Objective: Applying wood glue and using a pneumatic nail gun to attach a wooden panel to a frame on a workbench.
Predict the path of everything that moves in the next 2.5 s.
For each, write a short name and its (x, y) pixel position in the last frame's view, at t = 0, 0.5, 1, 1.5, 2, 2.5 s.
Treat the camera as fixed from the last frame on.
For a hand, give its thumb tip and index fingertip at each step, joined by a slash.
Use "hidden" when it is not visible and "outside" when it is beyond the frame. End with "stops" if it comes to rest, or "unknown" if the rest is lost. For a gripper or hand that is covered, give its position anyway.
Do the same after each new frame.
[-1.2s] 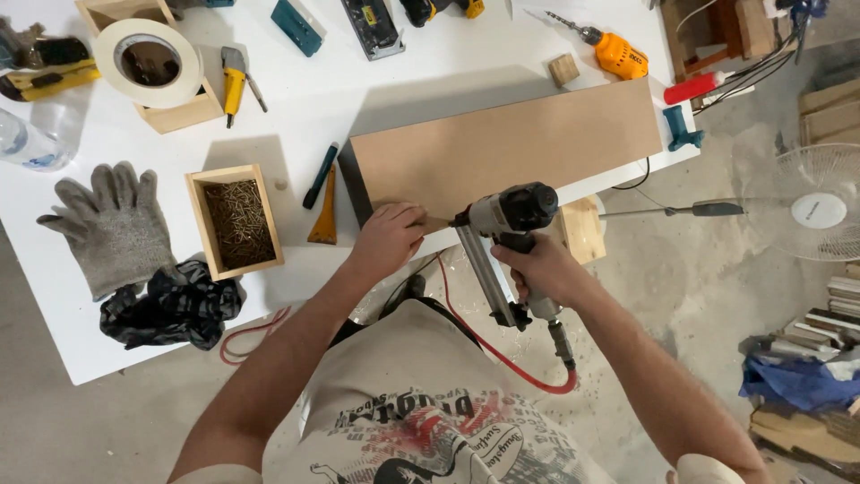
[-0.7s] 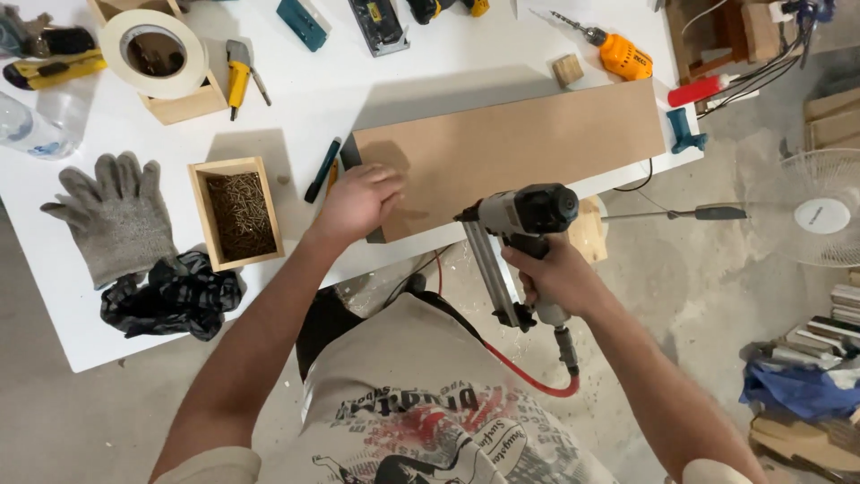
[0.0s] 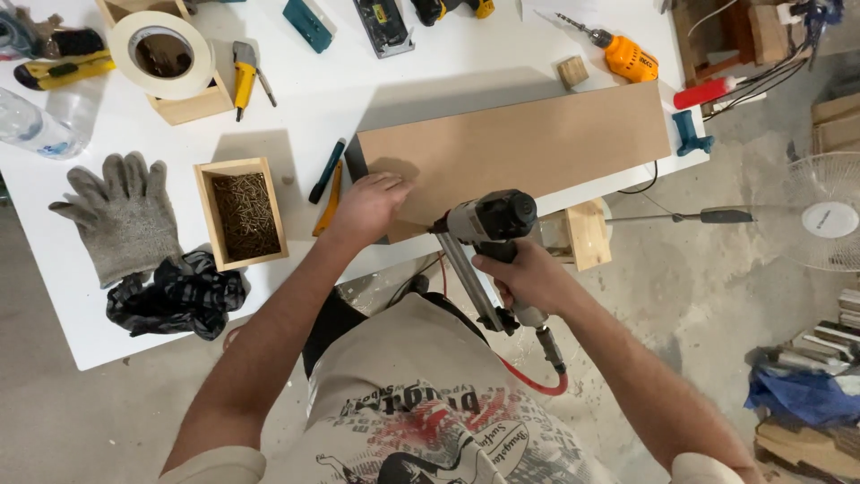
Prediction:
grey and black pneumatic nail gun: (489, 251) (485, 246) (564, 264) (635, 274) (696, 230) (682, 181)
left hand: (403, 198)/(411, 185) (398, 200)/(412, 185) (399, 203)/(406, 190) (465, 214)/(457, 212) (562, 222)/(555, 223) (597, 183)/(586, 185)
right hand: (472, 259)/(502, 289) (468, 256)/(495, 284) (547, 271)/(557, 303) (629, 283)/(620, 276) (689, 240)/(683, 239) (659, 191)/(668, 189)

